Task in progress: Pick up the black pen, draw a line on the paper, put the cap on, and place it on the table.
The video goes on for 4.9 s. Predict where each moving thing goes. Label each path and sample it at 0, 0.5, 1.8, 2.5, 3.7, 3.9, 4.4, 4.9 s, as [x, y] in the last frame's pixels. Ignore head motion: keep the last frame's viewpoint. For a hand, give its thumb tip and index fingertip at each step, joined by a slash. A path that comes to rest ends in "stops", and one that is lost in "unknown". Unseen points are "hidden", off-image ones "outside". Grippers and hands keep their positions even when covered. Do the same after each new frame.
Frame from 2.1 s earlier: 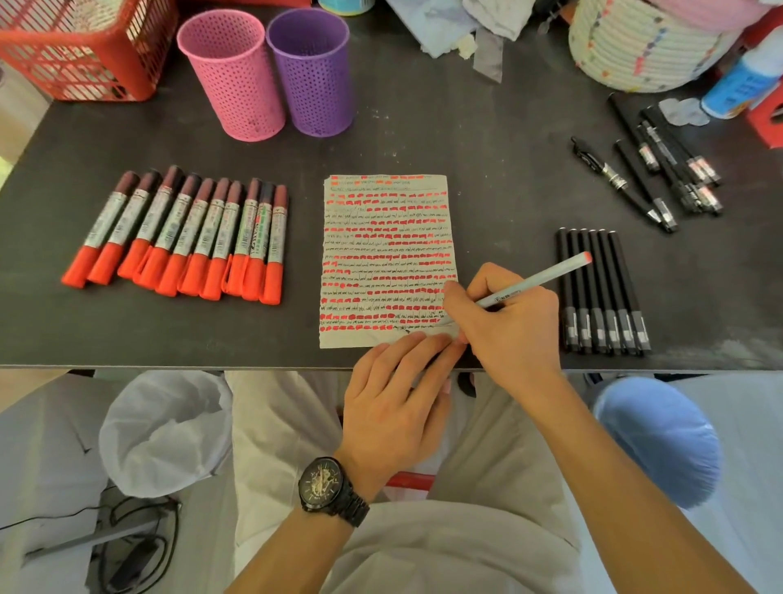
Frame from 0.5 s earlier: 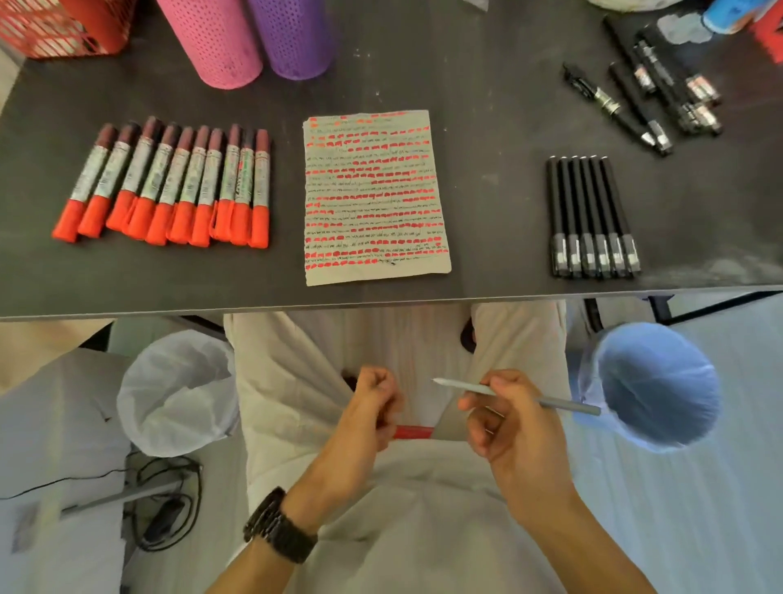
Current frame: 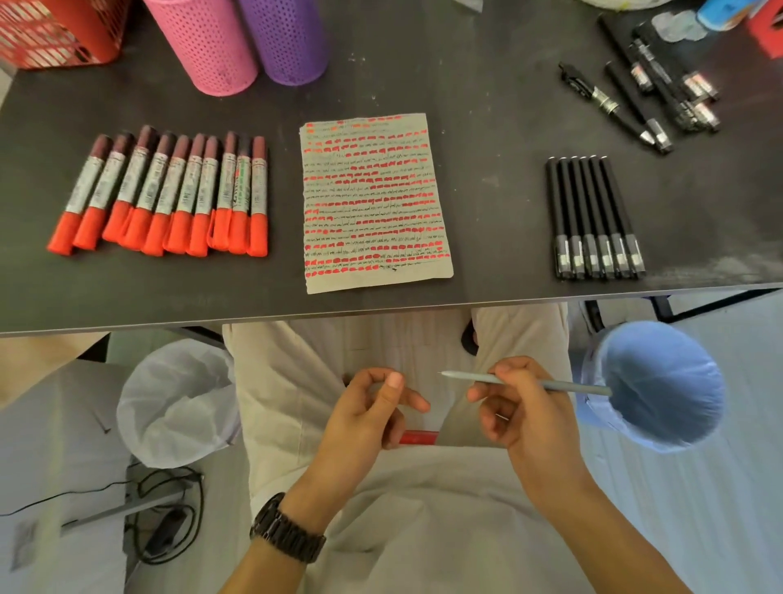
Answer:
gray pen with red end: [526, 383] [485, 387] [674, 255] [690, 400] [650, 367] [650, 367] hidden hidden
black retractable pen: [606, 103] [606, 103] [606, 103] [606, 103] [606, 103] [606, 103] [606, 103] [591, 93]
left hand: [397, 372]/[403, 383] [419, 370]/[428, 389] [691, 232]/[708, 195] outside outside [752, 190]/outside [369, 232]/[367, 204] [402, 237]/[403, 205]
right hand: [496, 364]/[496, 382] [449, 370]/[450, 388] [688, 334]/[665, 309] [664, 421]/[652, 414] [688, 394]/[675, 382] [768, 371]/[774, 362] [676, 114]/[682, 96] [602, 107]/[609, 100]

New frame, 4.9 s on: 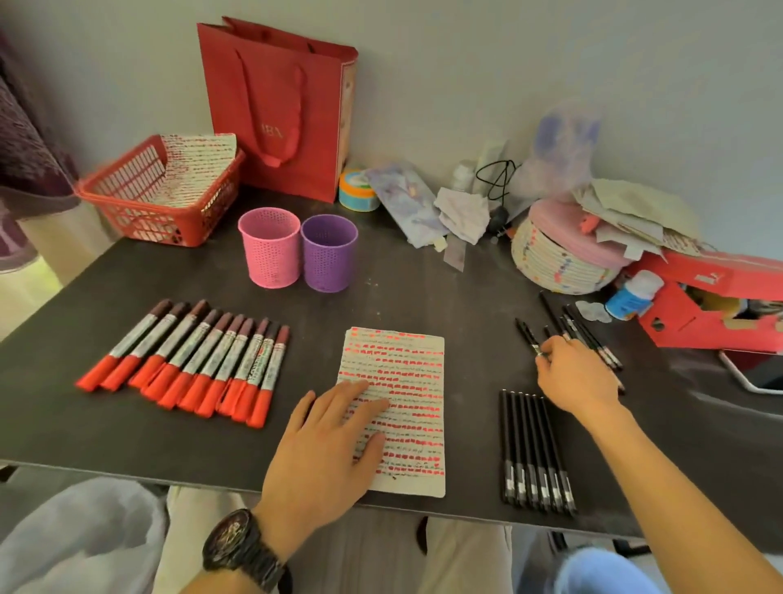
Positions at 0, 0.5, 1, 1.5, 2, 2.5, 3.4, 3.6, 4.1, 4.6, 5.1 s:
black retractable pen: [533, 344] [515, 394] [445, 522] [466, 515] [490, 445] [478, 444] [475, 444] [475, 443] [482, 452] [469, 504] [456, 509]
left hand: [379, 436]/[385, 404] [363, 424]/[373, 397] [414, 539]/[420, 521] [444, 543]/[432, 485] [418, 473]/[408, 424] [402, 468]/[397, 417] [403, 469]/[398, 417] [402, 468]/[398, 418] [406, 473]/[398, 427] [420, 510]/[423, 493] [412, 501]/[413, 484]
right hand: [541, 356]/[547, 351] [517, 395]/[508, 387] [504, 505]/[444, 497] [485, 485]/[431, 500] [451, 426]/[451, 431] [432, 429]/[445, 454] [429, 430]/[439, 457] [429, 430]/[440, 457] [437, 419]/[446, 453] [461, 467]/[421, 505] [522, 479]/[493, 513]

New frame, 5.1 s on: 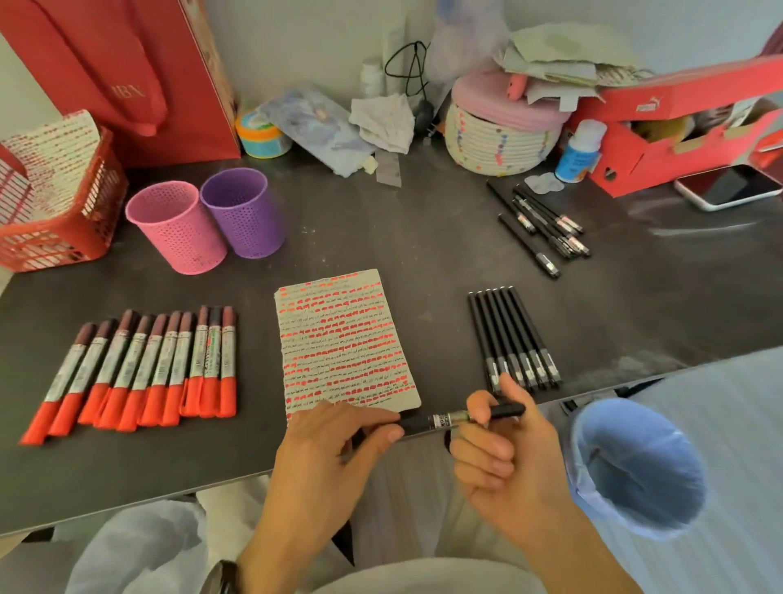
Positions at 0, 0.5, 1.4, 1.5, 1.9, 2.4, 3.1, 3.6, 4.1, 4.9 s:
black retractable pen: [453, 419] [472, 407] [623, 522] [604, 520] [608, 486] [596, 448] [596, 448] hidden hidden hidden
black capped pen: [529, 245] [529, 245] [529, 245] [529, 245] [529, 245] [529, 245] [529, 245] [529, 245] [504, 244] [404, 436]
left hand: [397, 432]/[396, 415] [429, 400]/[435, 387] [682, 378]/[708, 323] [680, 377]/[702, 324] [675, 373]/[694, 323] [673, 374]/[692, 323] [610, 352]/[621, 316] [357, 383]/[352, 342] [360, 384]/[351, 334] [372, 457]/[384, 497]
right hand: [502, 372]/[479, 415] [557, 382]/[501, 393] [625, 534]/[612, 536] [610, 526]/[598, 527] [616, 490]/[610, 493] [586, 476]/[603, 480] [723, 421]/[722, 403] [546, 272]/[547, 255] [515, 257]/[515, 240] [364, 474]/[366, 453]

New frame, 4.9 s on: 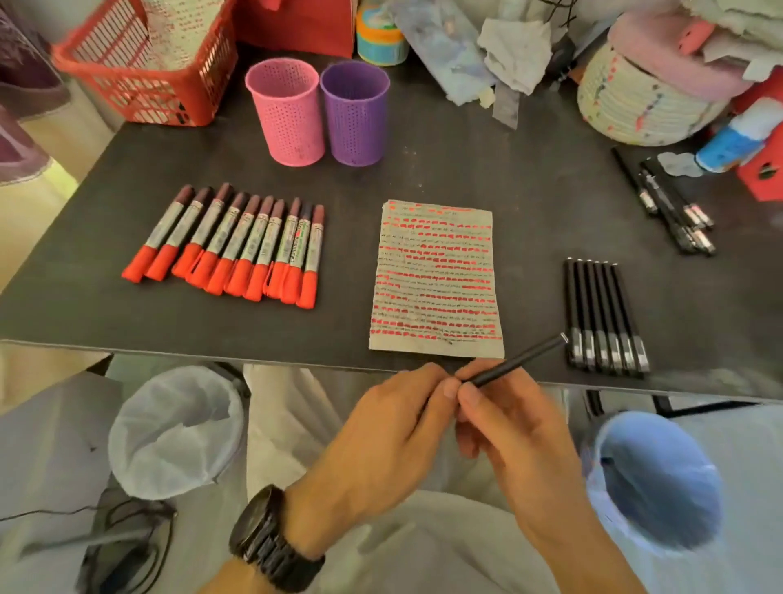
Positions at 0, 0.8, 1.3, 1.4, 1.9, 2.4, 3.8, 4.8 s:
black capped pen: [499, 369] [615, 330] [551, 299] [551, 307] [548, 310] [545, 309] [575, 338] [523, 441]
left hand: [455, 379]/[452, 421] [473, 357]/[446, 336] [482, 343]/[449, 281] [482, 342]/[449, 280] [480, 341]/[446, 282] [482, 341]/[446, 283] [434, 327]/[426, 333] [452, 429]/[455, 413]
right hand: [466, 388]/[454, 373] [576, 297]/[571, 318] [496, 277]/[512, 309] [502, 288]/[518, 320] [501, 298]/[516, 325] [500, 299]/[513, 325] [547, 303]/[526, 324] [503, 420]/[501, 437]

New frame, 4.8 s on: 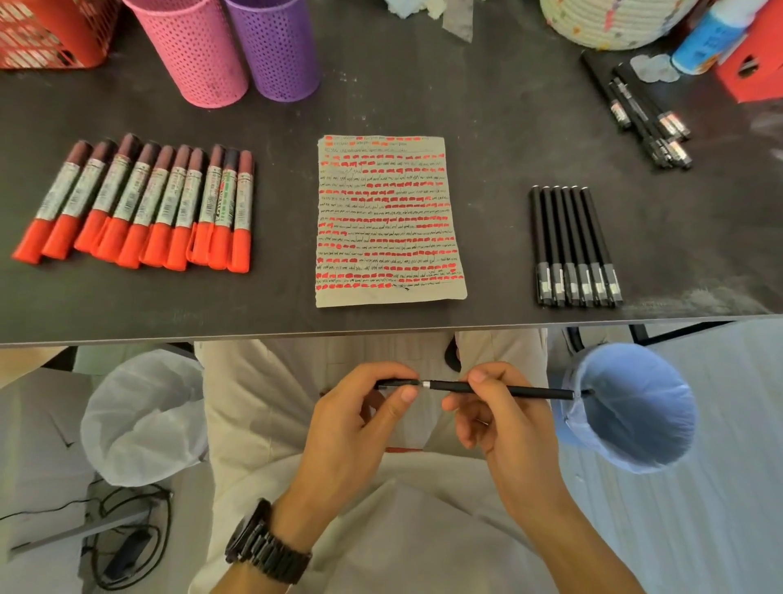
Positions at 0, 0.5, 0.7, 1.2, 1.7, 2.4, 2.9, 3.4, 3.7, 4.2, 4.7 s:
black capped pen: [489, 389] [453, 408] [476, 400] hidden [702, 206] [657, 211] [649, 208] [635, 203] stops
black capped pen: [606, 91] [606, 91] [606, 91] [606, 91] [606, 91] [606, 91] [606, 91] [606, 91] [598, 81] [586, 98] [546, 226]
left hand: [414, 386]/[417, 368] [417, 399]/[423, 384] [425, 401]/[427, 367] [407, 258]/[410, 212] [402, 249]/[405, 223] [406, 246]/[406, 216] [415, 247]/[417, 223] [414, 245]/[412, 214] [413, 237]/[411, 205] [413, 235]/[410, 203] [400, 228]/[401, 204]
right hand: [470, 370]/[466, 389] [443, 372]/[436, 391] [443, 364]/[434, 381] [621, 258]/[578, 274] [613, 241]/[637, 213] [608, 237]/[612, 231] [612, 244]/[610, 235] [620, 103]/[630, 90] [599, 108]/[614, 104] [598, 98]/[625, 101] [507, 209]/[508, 223]

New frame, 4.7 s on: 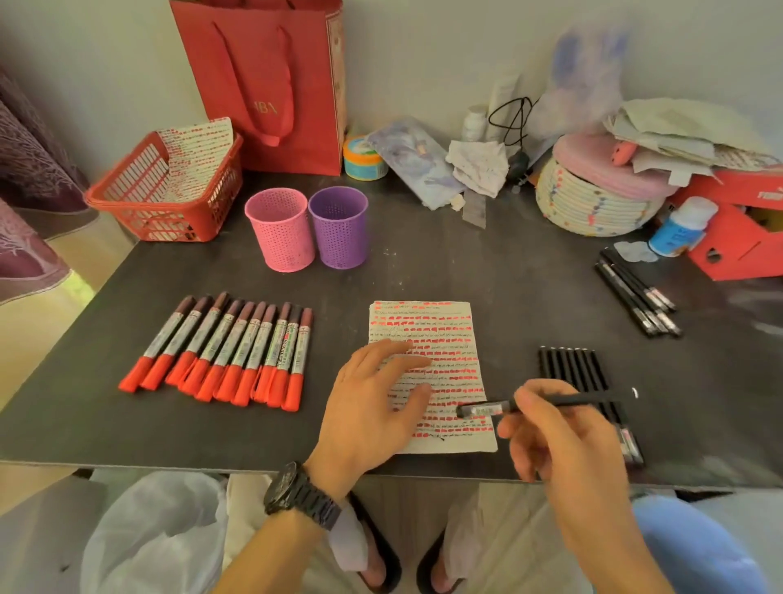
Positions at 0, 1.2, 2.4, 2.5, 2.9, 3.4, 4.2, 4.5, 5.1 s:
black capped pen: [547, 402] [598, 439] [531, 411] [532, 411] [532, 409] [550, 408] [546, 458] [528, 463] [696, 408]
black capped pen: [544, 365] [544, 365] [526, 376] [527, 376] [527, 376] [525, 374] [543, 400] [543, 400] [548, 384]
black capped pen: [554, 365] [554, 365] [554, 365] [554, 365] [554, 365] [555, 386] [559, 398] stops
left hand: [427, 383]/[428, 360] [461, 465]/[421, 445] [458, 434]/[415, 404] [458, 434]/[415, 404] [459, 434]/[415, 402] [458, 432]/[419, 400] [441, 455]/[444, 430] [466, 470]/[471, 443] [611, 441]/[598, 370]
right hand: [514, 386]/[516, 397] [535, 402]/[536, 419] [481, 399]/[498, 429] [481, 399]/[499, 428] [482, 399]/[500, 428] [492, 381]/[501, 411] [523, 430]/[518, 454] [503, 443]/[492, 465] [662, 402]/[645, 403]

